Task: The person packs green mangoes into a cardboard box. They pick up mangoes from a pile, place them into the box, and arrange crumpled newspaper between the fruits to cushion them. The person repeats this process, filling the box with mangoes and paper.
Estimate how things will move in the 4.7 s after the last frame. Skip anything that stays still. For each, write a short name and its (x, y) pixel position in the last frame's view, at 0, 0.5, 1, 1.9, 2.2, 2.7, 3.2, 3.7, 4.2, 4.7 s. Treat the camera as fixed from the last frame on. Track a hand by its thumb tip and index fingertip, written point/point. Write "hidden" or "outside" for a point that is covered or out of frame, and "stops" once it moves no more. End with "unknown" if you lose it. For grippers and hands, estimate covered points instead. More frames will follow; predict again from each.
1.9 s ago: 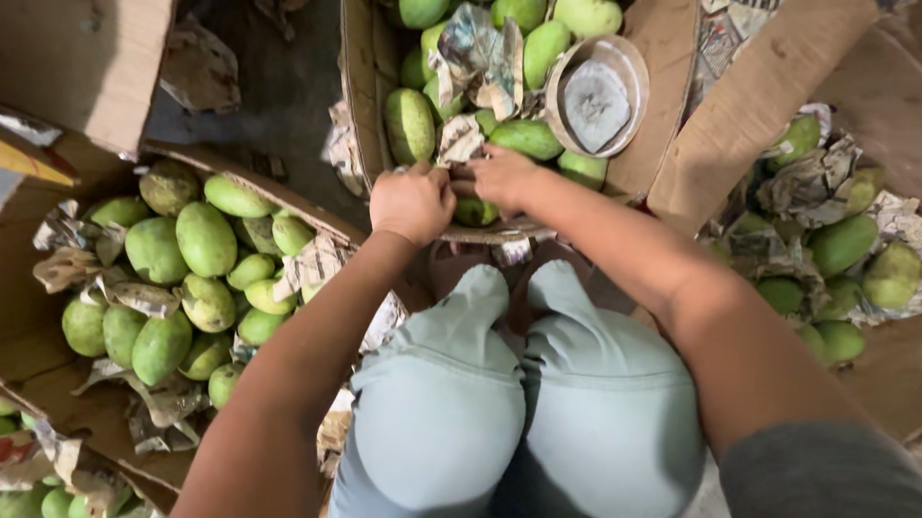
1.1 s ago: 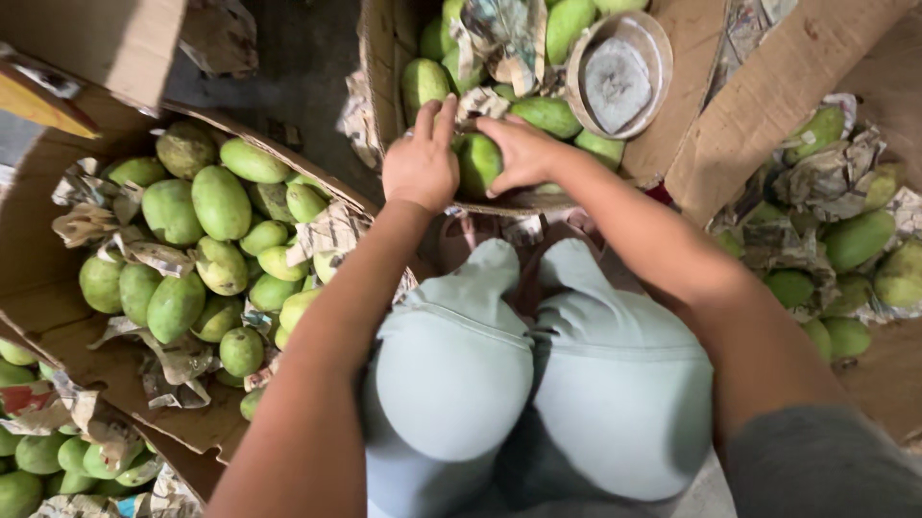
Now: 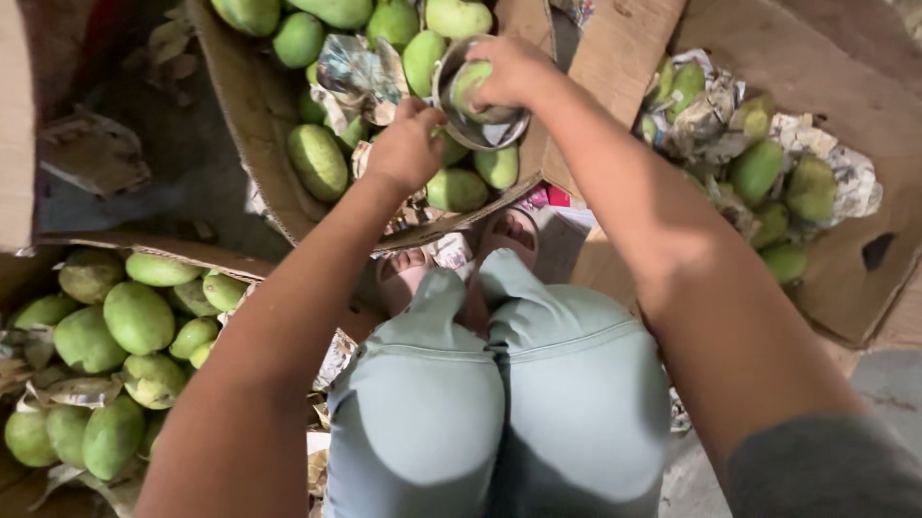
blemished green mango: (481, 89) (632, 65) (634, 144) (634, 144) (634, 144) (634, 144) (634, 144) (634, 144) (634, 144) hidden
yellowish green mango: (317, 161) (317, 161) (317, 161) (351, 113) (498, 24) (469, 60) (704, 146) (684, 68) (684, 68) hidden
crumpled newspaper with blue print: (360, 82) (360, 82) (360, 82) (360, 82) (360, 82) (360, 82) (360, 82) (394, 65) (397, 75) (688, 5)
left hand: (438, 139)/(442, 122) (551, 107)/(576, 89) (568, 128)/(561, 111) (372, 104)/(339, 91) (434, 10)/outside (429, 47)/(420, 22) (658, 152)/(681, 145) (395, 99)/(398, 40) (340, 88)/(338, 78) (663, 82)/(682, 12)
right hand: (476, 111)/(470, 55) (616, 81)/(683, 43) (661, 124)/(676, 102) (398, 140)/(396, 92) (486, 80)/outside (481, 98)/(474, 68) (714, 134)/(713, 147) (430, 137)/(415, 141) (441, 91)/(435, 101) (680, 14)/outside

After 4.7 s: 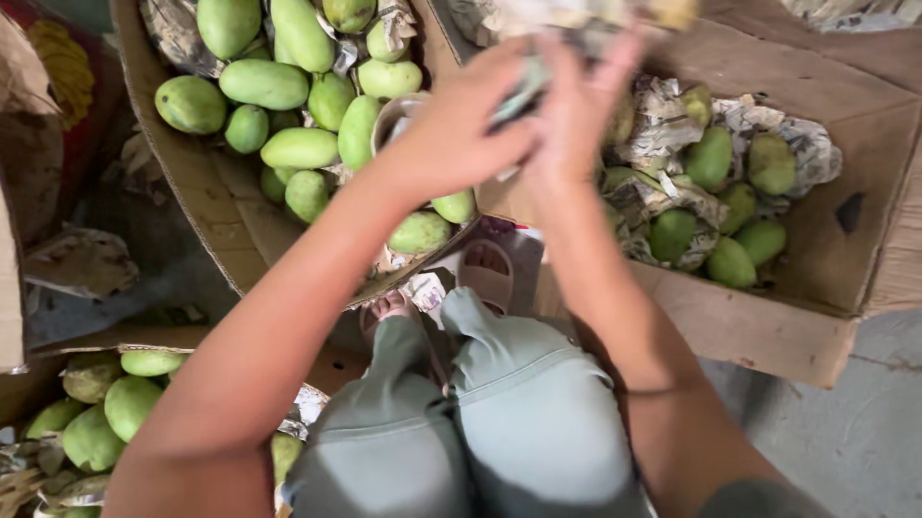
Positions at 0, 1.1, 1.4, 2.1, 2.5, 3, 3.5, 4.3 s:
green mango: (349, 11) outside outside (407, 73) (401, 117) (404, 84) (625, 131) (609, 153)
crumpled newspaper with blue print: (569, 36) (628, 63) (628, 63) (628, 63) (628, 63) (628, 63) (628, 63) hidden
left hand: (536, 130)/(538, 62) (350, 98)/(351, 78) (365, 122)/(349, 86) (374, 136)/(364, 133) (373, 140)/(364, 132) (324, 84)/(310, 69) (560, 147)/(580, 134) (722, 117)/(782, 59)
right hand: (551, 54)/(627, 16) outside outside (397, 73)/(411, 15) (394, 138)/(383, 85) (400, 109)/(405, 40) (649, 74)/(637, 61) (839, 14)/(840, 16)

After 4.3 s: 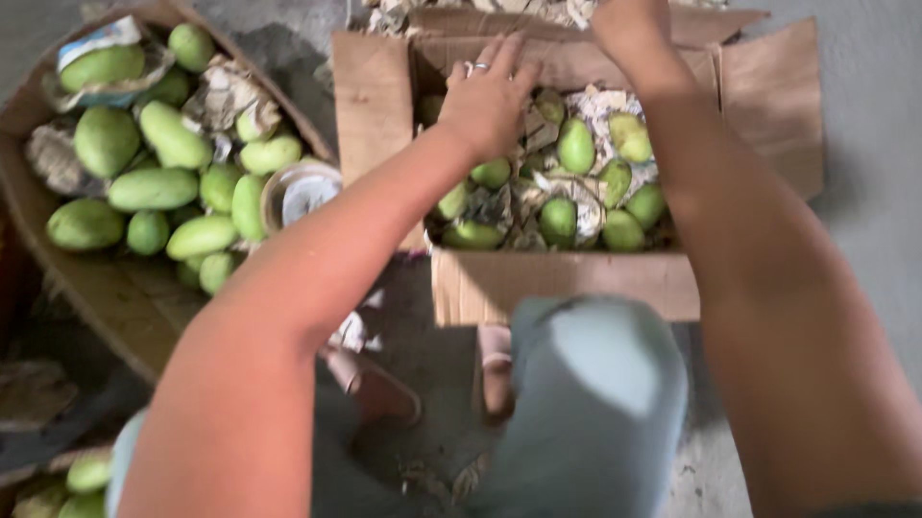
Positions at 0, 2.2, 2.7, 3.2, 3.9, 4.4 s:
bunch of crumpled newspaper: hidden hidden (528, 128) (550, 116) (559, 134) (537, 140)

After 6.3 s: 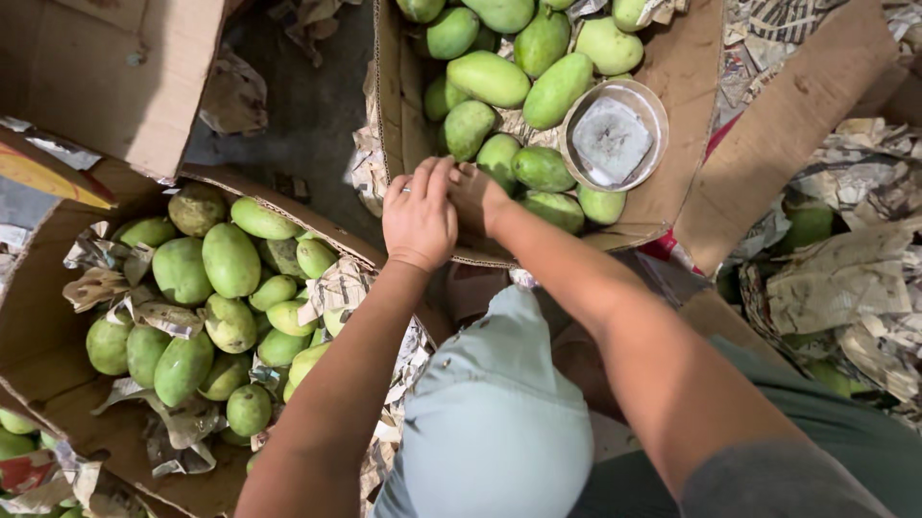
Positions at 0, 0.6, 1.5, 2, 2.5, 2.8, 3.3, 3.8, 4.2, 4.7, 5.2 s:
small metal bowl: (614, 135) (614, 135) (614, 135) (614, 135) (620, 132) (622, 120) (642, 121) (598, 118) (631, 120) (641, 133) (614, 119)
green mango: (520, 172) (601, 123) (563, 105) (840, 158) (804, 202) stops
green mango: (543, 168) (543, 168) (543, 168) (543, 168) (543, 168) (560, 157) (541, 141) (610, 103) (653, 66) (851, 215) (864, 199)
left hand: (445, 200)/(447, 157) (481, 197)/(484, 180) (558, 124)/(561, 88) (707, 184)/(731, 179) (522, 145)/(531, 126) (537, 178)/(555, 131) (524, 110)/(538, 136) (550, 135)/(547, 119) (592, 120)/(593, 90) (722, 158)/(746, 153) (487, 103)/(494, 97)
right hand: (446, 209)/(434, 179) (651, 132)/(607, 113) (590, 120)/(607, 69) (859, 173)/outside (626, 77)/(612, 61) (591, 77)/(583, 71) (581, 118)/(571, 103) (621, 124)/(624, 75) (683, 110)/(717, 58) (850, 181)/(887, 168) (626, 76)/(609, 58)

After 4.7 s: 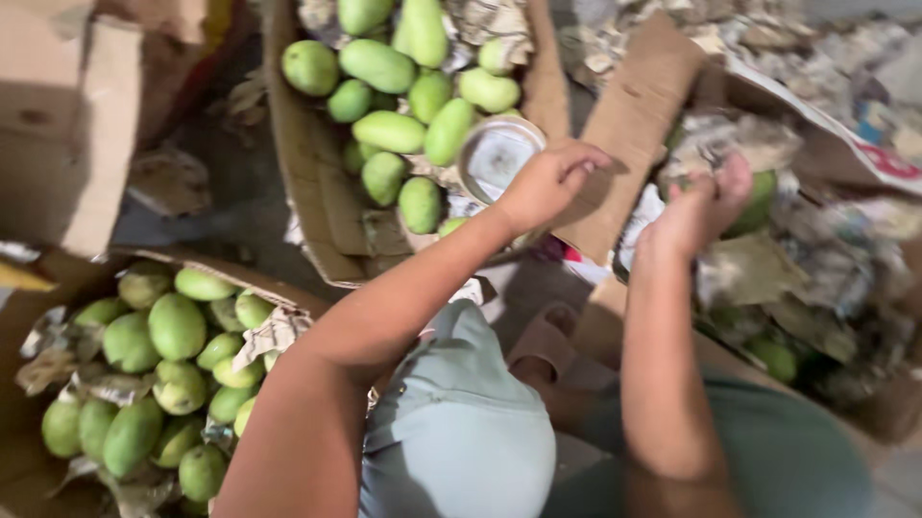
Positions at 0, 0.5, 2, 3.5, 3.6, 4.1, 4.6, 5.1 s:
small metal bowl: (503, 160) (501, 152) (435, 173) hidden (441, 196) stops
green mango: (752, 201) (778, 184) stops
green mango: (449, 131) (449, 131) (487, 105) (722, 185) (754, 219) (805, 224) stops
plump green mango: (310, 68) (310, 68) (310, 68) (310, 68) (310, 68) (310, 68) (323, 49) (378, 68)
left hand: (577, 169)/(596, 161) (393, 157)/(399, 150) (391, 170)/(389, 161) (676, 200)/(679, 175) (740, 261)/(728, 239) (470, 170)/(458, 168) (336, 75)/(335, 44) (391, 114)/(359, 33)
right hand: (702, 170)/(730, 153) (506, 114)/(489, 101) (497, 82)/(478, 73) (785, 220)/(754, 199) (810, 246)/(782, 228) (623, 161)/(628, 145) (432, 112)/(425, 103) (448, 103)/(433, 112)

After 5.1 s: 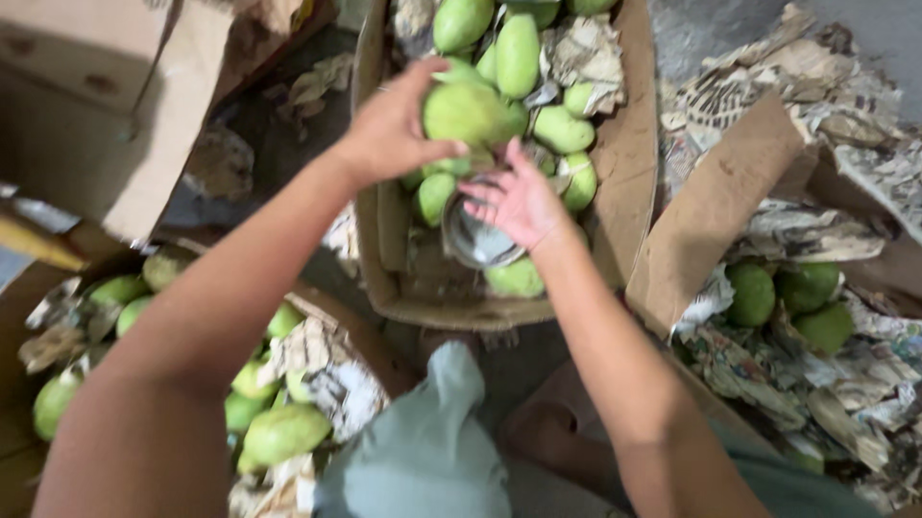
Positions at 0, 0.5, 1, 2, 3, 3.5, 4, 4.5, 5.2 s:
small metal bowl: (486, 226) (471, 204) (471, 205) (484, 207) stops
plump green mango: (468, 114) (487, 201) (503, 197) (821, 355) (857, 395) stops
long green mango: (447, 83) (447, 83) (447, 83) (447, 83) (447, 83) (438, 49) (513, 164) (581, 214) (846, 274)
left hand: (461, 153)/(446, 64) (433, 175)/(430, 172) (433, 153)/(430, 154) (718, 381)/(710, 366) (397, 166)/(377, 109) (384, 169)/(370, 136) (393, 166)/(374, 115) (498, 259)/(502, 218) (568, 278)/(581, 238)
right hand: (515, 148)/(493, 150) (478, 201)/(495, 164) (503, 191)/(517, 166) (861, 421)/(824, 367) (482, 115)/(471, 95) (459, 74)/(431, 23) (504, 168)/(533, 132) (573, 218)/(609, 198) (727, 217)/(740, 196)

